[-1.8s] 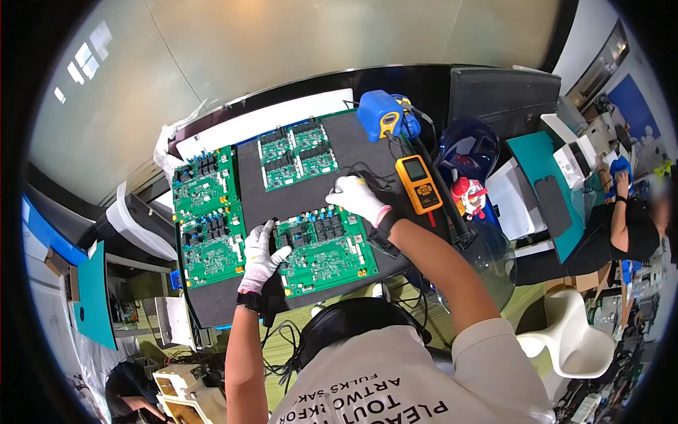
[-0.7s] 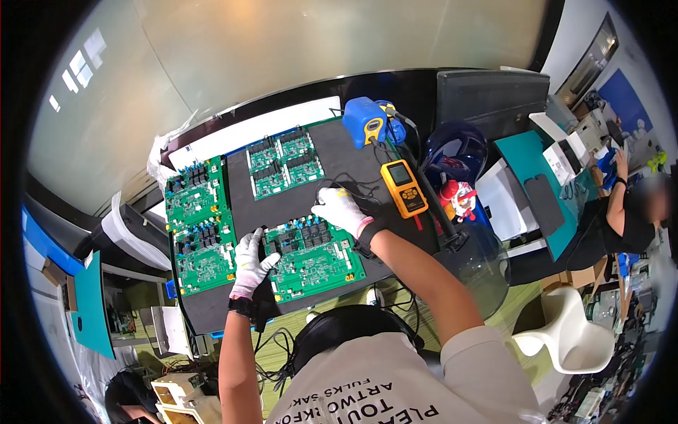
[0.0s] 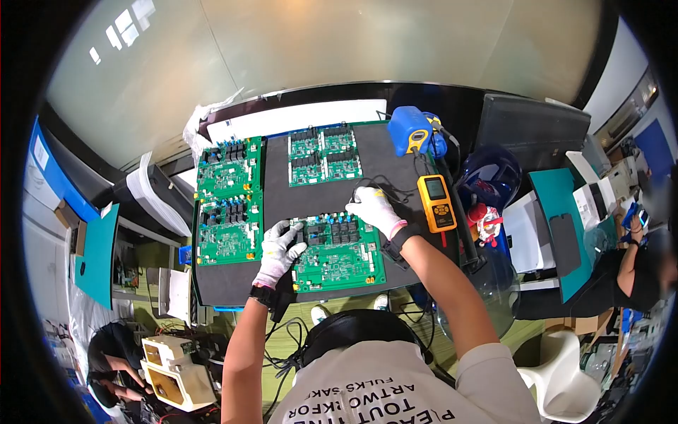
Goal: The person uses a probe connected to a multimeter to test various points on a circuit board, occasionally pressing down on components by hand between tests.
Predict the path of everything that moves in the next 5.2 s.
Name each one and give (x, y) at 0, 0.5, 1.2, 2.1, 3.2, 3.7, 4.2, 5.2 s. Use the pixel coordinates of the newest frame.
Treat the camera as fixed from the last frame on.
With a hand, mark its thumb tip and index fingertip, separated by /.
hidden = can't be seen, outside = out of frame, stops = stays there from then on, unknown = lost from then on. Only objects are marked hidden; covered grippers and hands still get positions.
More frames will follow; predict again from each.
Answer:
thin black multimeter probe: (353, 199) (358, 199) (365, 205) stops
right hand: (349, 208)/(358, 204) (355, 209)/(363, 207) (359, 211)/(368, 209) stops

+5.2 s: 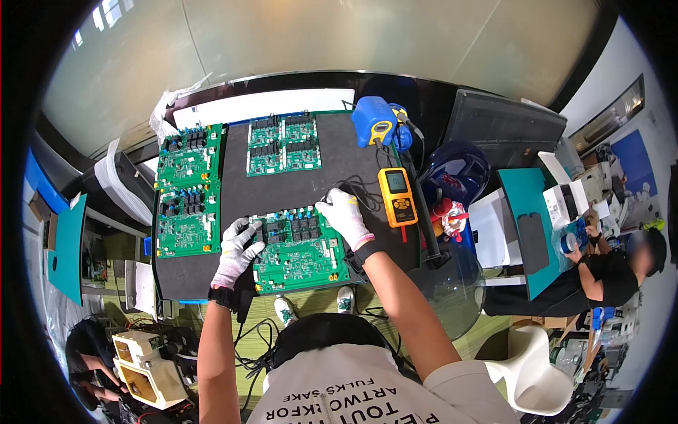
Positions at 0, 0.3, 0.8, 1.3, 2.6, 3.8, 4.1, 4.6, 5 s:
thin black multimeter probe: (323, 199) (325, 199) (324, 198) (325, 198) (329, 232) hidden hidden hidden hidden
right hand: (318, 205)/(329, 204) (318, 204)/(329, 204) (318, 205)/(328, 204) (319, 205)/(330, 204) (322, 239)/(332, 238) (320, 240)/(331, 237) (321, 227)/(333, 224) stops

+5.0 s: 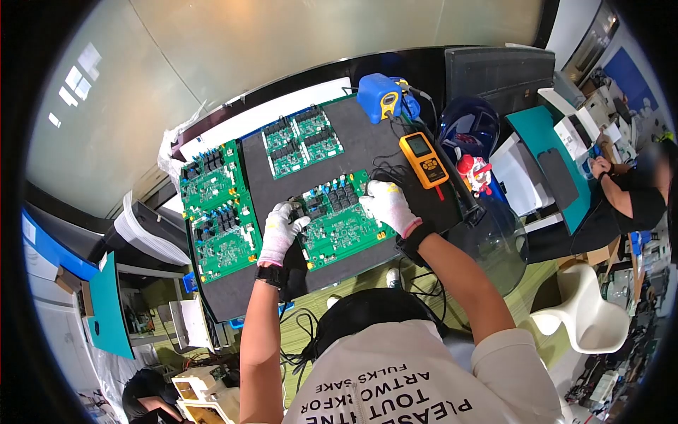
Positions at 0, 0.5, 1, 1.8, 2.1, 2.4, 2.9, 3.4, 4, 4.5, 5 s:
left hand: (308, 222)/(297, 207) (293, 227)/(294, 212) (297, 231)/(297, 219) (299, 238)/(301, 226) stops

